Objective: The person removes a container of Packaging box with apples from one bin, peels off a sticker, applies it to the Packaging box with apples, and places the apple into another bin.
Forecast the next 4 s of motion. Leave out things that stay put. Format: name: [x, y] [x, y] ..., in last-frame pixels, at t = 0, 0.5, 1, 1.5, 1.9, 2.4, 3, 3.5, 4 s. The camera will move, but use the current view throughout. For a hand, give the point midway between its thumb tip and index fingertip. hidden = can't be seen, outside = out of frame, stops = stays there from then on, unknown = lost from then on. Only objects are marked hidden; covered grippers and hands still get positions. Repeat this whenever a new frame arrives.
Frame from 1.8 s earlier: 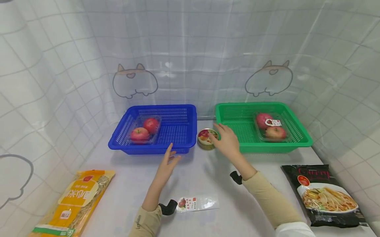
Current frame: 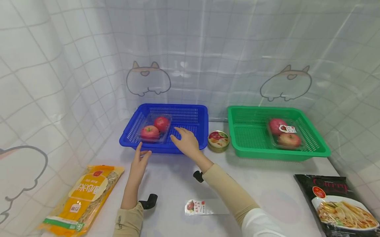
left hand: [139, 146] [134, 146] [131, 145] [130, 143] [131, 144] [131, 143] [131, 143] [128, 141] [131, 129]
right hand: [167, 132] [159, 128] [159, 129] [161, 129] [162, 130] [161, 130] [164, 130] [166, 128] [163, 122]

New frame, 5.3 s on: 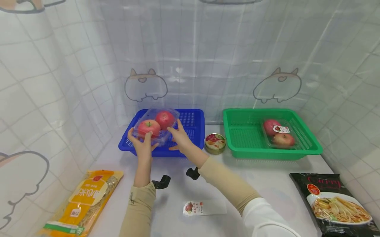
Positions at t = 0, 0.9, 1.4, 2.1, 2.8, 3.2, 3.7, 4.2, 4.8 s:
clear plastic box with two apples: [156, 125] [179, 136] [193, 141] [210, 152] [217, 164] [219, 170] [216, 171] stops
left hand: [134, 130] [151, 135] [162, 136] [180, 146] [188, 158] [190, 163] [189, 166] stops
right hand: [168, 123] [192, 119] [209, 131] [229, 146] [238, 158] [239, 164] [234, 166] [231, 166] [231, 166]

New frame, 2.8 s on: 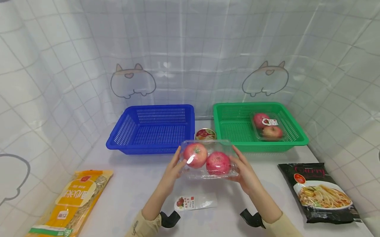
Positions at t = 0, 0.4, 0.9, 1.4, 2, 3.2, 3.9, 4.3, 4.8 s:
clear plastic box with two apples: [207, 159] [208, 165] [206, 167] stops
glossy sticker backing sheet: [195, 201] [195, 201] [195, 201] [195, 201] [195, 201] hidden [187, 208] [186, 208] [184, 209]
left hand: [178, 154] [180, 160] [179, 162] [178, 162] [178, 162] [181, 209] [180, 200] stops
right hand: [227, 152] [228, 158] [224, 161] [221, 161] [221, 161] [181, 202] [184, 199] [179, 202] [179, 204]

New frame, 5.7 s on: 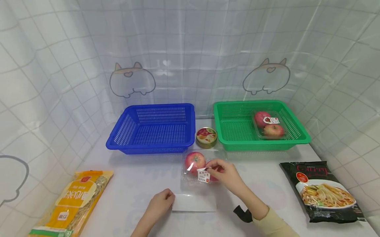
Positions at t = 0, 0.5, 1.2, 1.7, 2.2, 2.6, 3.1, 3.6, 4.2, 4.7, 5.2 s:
clear plastic box with two apples: [205, 166] [205, 166] [205, 166] [205, 166] [205, 166] [205, 166] [205, 166] [205, 167] [206, 168] [211, 170] [216, 171]
white fruit label sticker: [204, 174] [206, 166] [205, 163] [205, 163] [205, 164] [205, 163] [205, 163] [205, 163] [206, 165] [213, 165] [218, 165]
left hand: [168, 199] [181, 173] [197, 164] [198, 165] [197, 163] [195, 161] [185, 157] [182, 157] [183, 158] stops
right hand: [201, 172] [205, 159] [206, 161] [203, 163] [203, 164] [205, 164] [218, 157] [218, 158] [220, 159] [225, 157] [228, 153]

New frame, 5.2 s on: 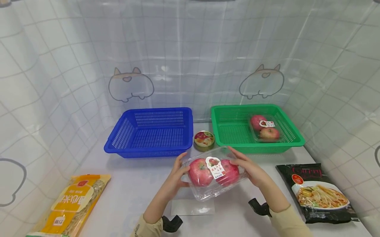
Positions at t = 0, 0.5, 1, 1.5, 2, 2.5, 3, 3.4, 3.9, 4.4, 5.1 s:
clear plastic box with two apples: [214, 173] [218, 176] [222, 178] [217, 172] [211, 157] [212, 146] [222, 138] [230, 130] [236, 123] [235, 123] [232, 129]
white fruit label sticker: [216, 167] [221, 169] [224, 170] [219, 163] [211, 150] [215, 140] [224, 132] [233, 122] [238, 115] [237, 116] [233, 123]
left hand: [184, 161] [190, 164] [196, 168] [193, 166] [188, 157] [193, 149] [202, 139] [204, 135] [213, 145] stops
right hand: [225, 155] [223, 152] [219, 152] [220, 141] [227, 142] [226, 145] [236, 138] [244, 127] [248, 119] [246, 119] [241, 124]

